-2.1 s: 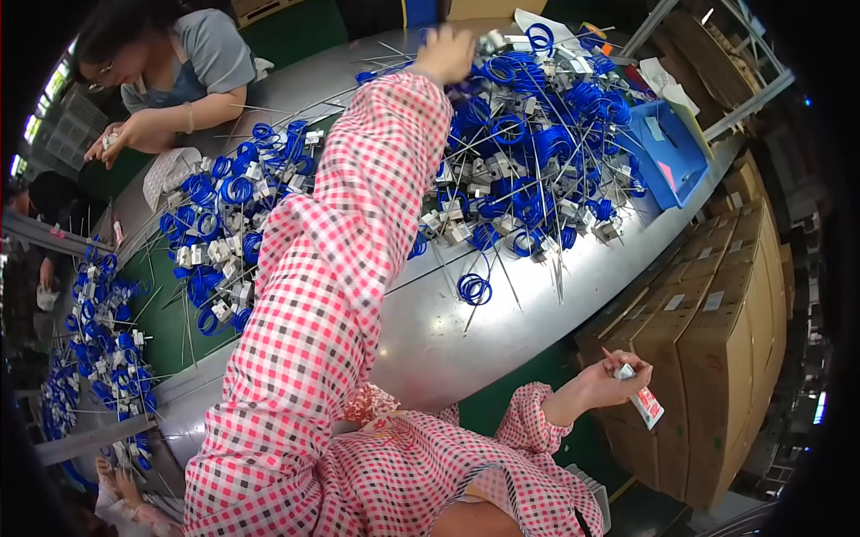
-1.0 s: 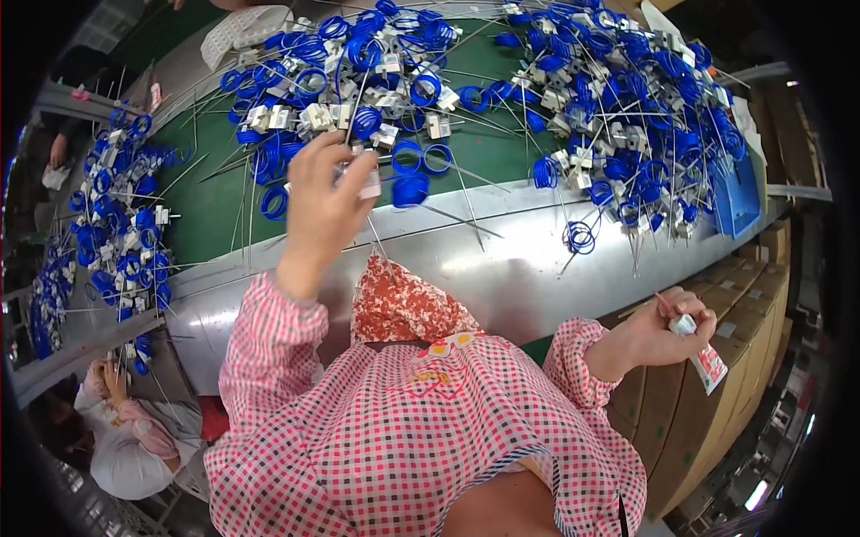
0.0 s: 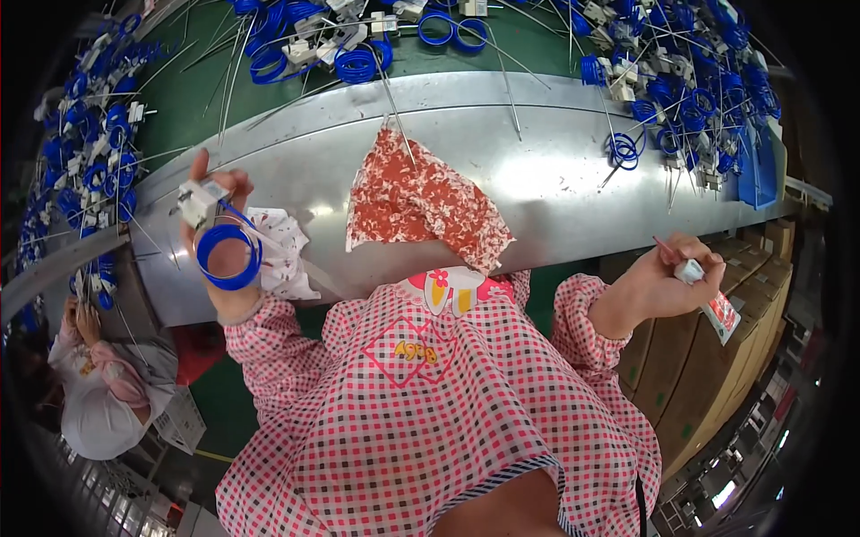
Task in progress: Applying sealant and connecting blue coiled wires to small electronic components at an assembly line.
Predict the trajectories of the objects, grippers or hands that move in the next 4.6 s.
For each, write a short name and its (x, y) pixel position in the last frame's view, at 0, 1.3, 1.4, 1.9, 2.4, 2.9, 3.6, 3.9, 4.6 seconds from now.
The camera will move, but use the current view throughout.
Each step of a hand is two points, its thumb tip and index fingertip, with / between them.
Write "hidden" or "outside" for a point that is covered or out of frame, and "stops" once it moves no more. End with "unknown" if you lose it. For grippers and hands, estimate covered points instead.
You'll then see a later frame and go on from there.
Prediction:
red and white sealant tube: (708, 297) (529, 240) (538, 230) (507, 280) (638, 262) (621, 326) (612, 333) (607, 348) (596, 380)
white thermostat with blue coil: (207, 211) (377, 223) (380, 223) (379, 223) (433, 264) (470, 309) (473, 309) (474, 309) (468, 315)
left hand: (196, 221)/(207, 156) (369, 173)/(402, 215) (370, 172)/(405, 215) (370, 170)/(404, 214) (414, 178)/(469, 263) (483, 214)/(516, 309) (483, 216)/(518, 308) (488, 219)/(521, 304) (481, 224)/(516, 323)
right hand: (723, 261)/(703, 257) (494, 216)/(501, 203) (497, 212)/(504, 197) (496, 248)/(486, 230) (640, 241)/(616, 225) (646, 331)/(623, 299) (631, 338)/(616, 301) (619, 356)/(607, 321) (595, 392)/(590, 360)

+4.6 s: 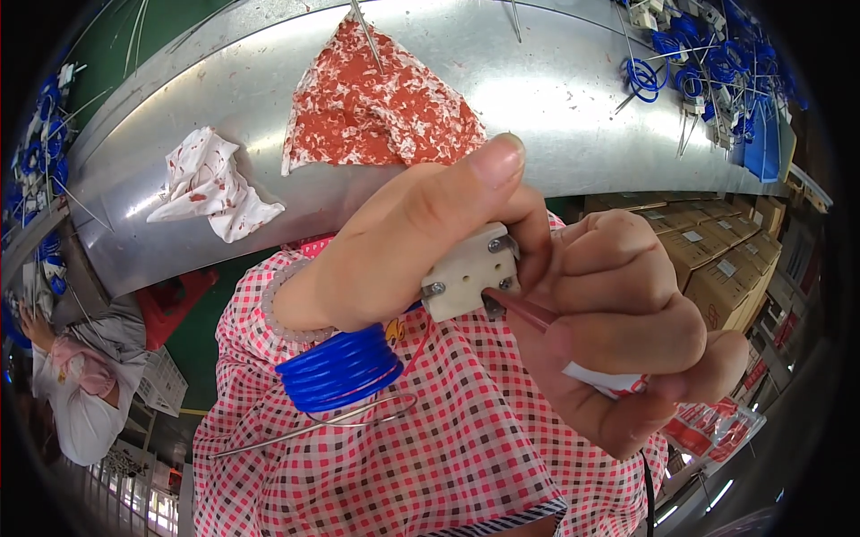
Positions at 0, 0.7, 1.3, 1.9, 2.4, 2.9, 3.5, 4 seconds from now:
red and white sealant tube: (665, 405) (680, 376) (693, 332) (701, 295) (701, 287) (706, 287) (707, 248) (715, 242)
white thermostat with blue coil: (462, 278) (455, 275) (455, 282) (455, 284) (460, 276) (455, 277) (453, 244) hidden
left hand: (499, 108)/(533, 285) (500, 121)/(534, 283) (499, 130)/(525, 271) (488, 152)/(518, 284) (500, 145)/(518, 276) (518, 156)/(518, 276) (510, 112)/(519, 251) unknown
right hand: (662, 424)/(660, 371) (681, 407)/(674, 343) unknown

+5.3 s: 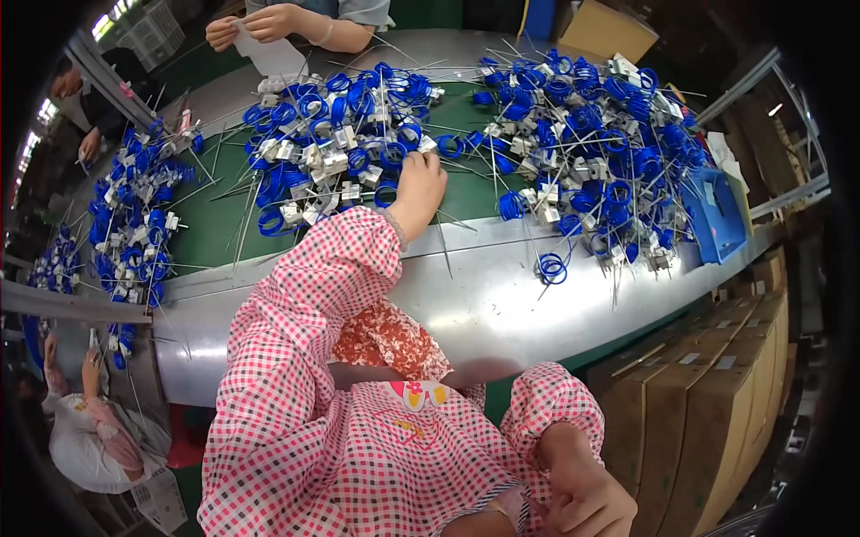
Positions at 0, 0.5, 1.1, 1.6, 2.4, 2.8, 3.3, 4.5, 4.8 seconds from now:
red and white sealant tube: hidden (640, 513) (635, 400) (569, 401) (612, 375) (561, 411) (525, 428) (464, 399) (501, 363)
white thermostat with blue coil: (425, 145) (422, 148) (333, 256) (390, 336) (287, 309) (418, 375) (434, 387) (336, 311) (332, 309)
left hand: (431, 182)/(435, 172) (414, 197)/(435, 170) (320, 268)/(336, 242) (377, 370)/(391, 318) (246, 271)/(293, 277) (400, 327)/(435, 342) (416, 322)/(450, 346) (312, 303)/(333, 292) (309, 307)/(329, 289)
right hand: outside (603, 502)/(607, 497) (643, 375)/(641, 352) (579, 383)/(573, 357) (627, 352)/(620, 333) (589, 401)/(587, 359) (562, 434)/(539, 394) (442, 386)/(442, 371) (465, 352)/(471, 344)

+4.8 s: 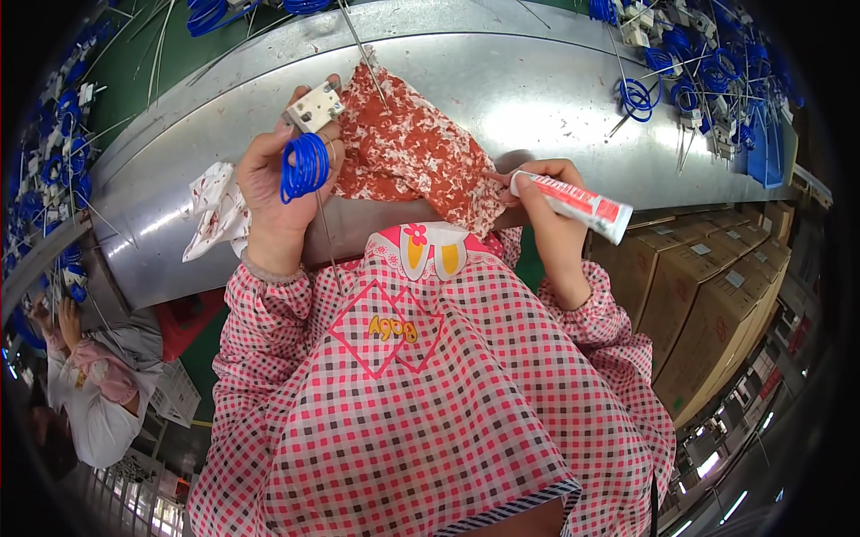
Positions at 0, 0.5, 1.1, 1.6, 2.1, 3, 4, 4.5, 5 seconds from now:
red and white sealant tube: (568, 204) (647, 222) (591, 411) (581, 407) (591, 397) (680, 396) (639, 423) (655, 398) (682, 373)
white thermostat with blue coil: (313, 114) (351, 166) (474, 230) (485, 231) (479, 229) (527, 259) (525, 247) (520, 240) (514, 248)
left hand: (273, 118)/(306, 85) (263, 131)/(361, 91) (355, 151)/(505, 147) (361, 149)/(515, 151) (360, 142)/(507, 143) (400, 179)/(544, 193) (420, 182)/(543, 192) (408, 163)/(539, 172) (415, 169)/(534, 186)
right hand: (520, 179)/(527, 169) (611, 169)/(633, 145) (532, 267)/(560, 270) (504, 287)/(541, 259) (535, 301)/(573, 262) (722, 445)/(678, 381) (662, 484)/(700, 434) (680, 457)/(707, 389) (711, 429)/(706, 354)

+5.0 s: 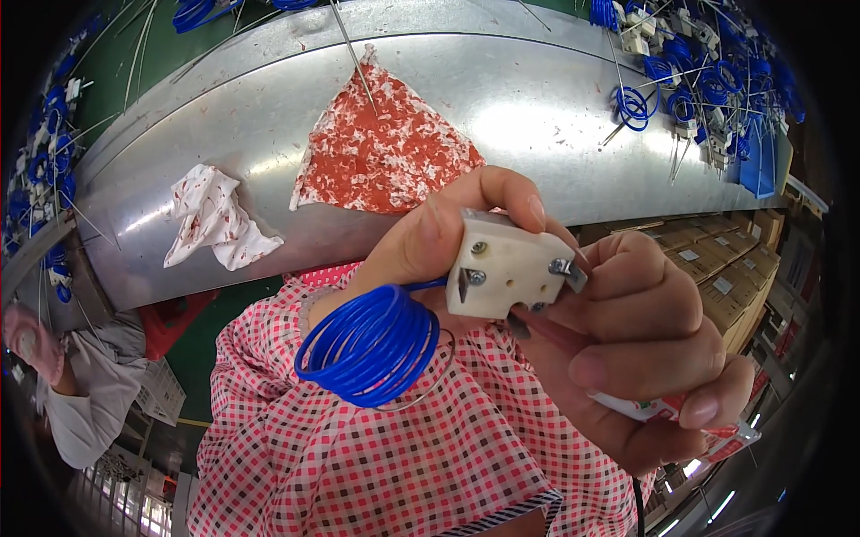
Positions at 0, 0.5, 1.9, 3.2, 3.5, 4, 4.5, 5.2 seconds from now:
red and white sealant tube: (665, 412) (674, 419) (710, 320) (723, 288) (727, 286) (754, 340) (705, 477) (682, 476)
white thermostat with blue coil: (501, 274) (486, 287) hidden hidden hidden hidden hidden hidden
white thermostat with blue coil: hidden hidden hidden hidden (86, 91) (334, 141) (536, 338) (538, 320)
left hand: (399, 189)/(525, 206) (366, 208)/(517, 230) unknown
right hand: (690, 463)/(690, 402) (688, 469)/(673, 408) (733, 292)/(721, 286) (741, 249)/(724, 241) (746, 256)/(730, 247) (783, 312)/(773, 278) (727, 477)/(741, 467) (719, 496)/(712, 475)

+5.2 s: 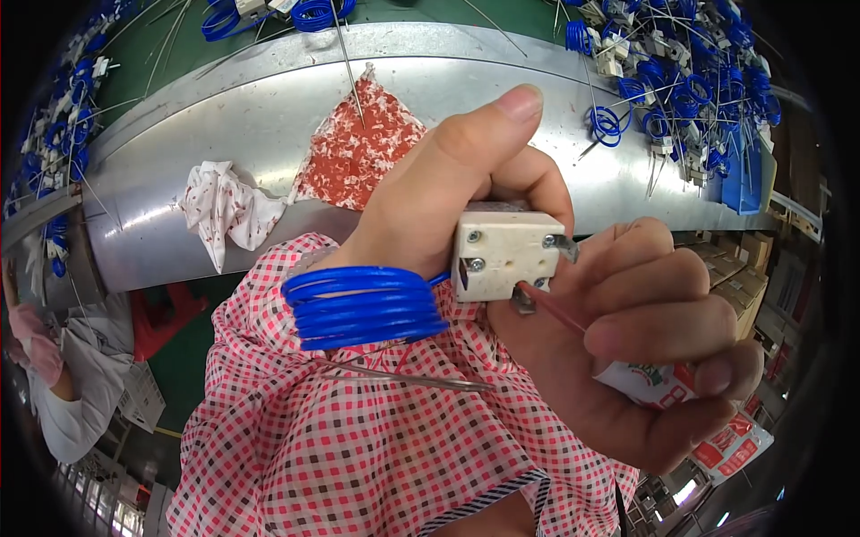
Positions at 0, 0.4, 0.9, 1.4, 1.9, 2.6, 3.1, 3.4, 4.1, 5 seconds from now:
red and white sealant tube: (679, 407) (636, 433) (637, 411) (648, 393) (688, 351) (691, 329) (696, 315) (700, 293) (708, 296) (691, 389)
white thermostat with blue coil: (500, 258) (498, 251) (501, 256) (494, 272) (483, 251) hidden hidden hidden hidden hidden
left hand: (497, 62)/(551, 252) (466, 63)/(555, 233) (504, 73)/(557, 243) (534, 118)/(555, 257) (516, 98)/(537, 227) unknown
right hand: (730, 434)/(712, 381) (669, 472)/(684, 417) (667, 479)/(675, 432) (716, 429)/(694, 391) (715, 366)/(682, 321) (712, 309)/(705, 291) (718, 293)/(705, 280) (721, 270)/(706, 260) (727, 266)/(713, 253) (728, 399)/(724, 353)

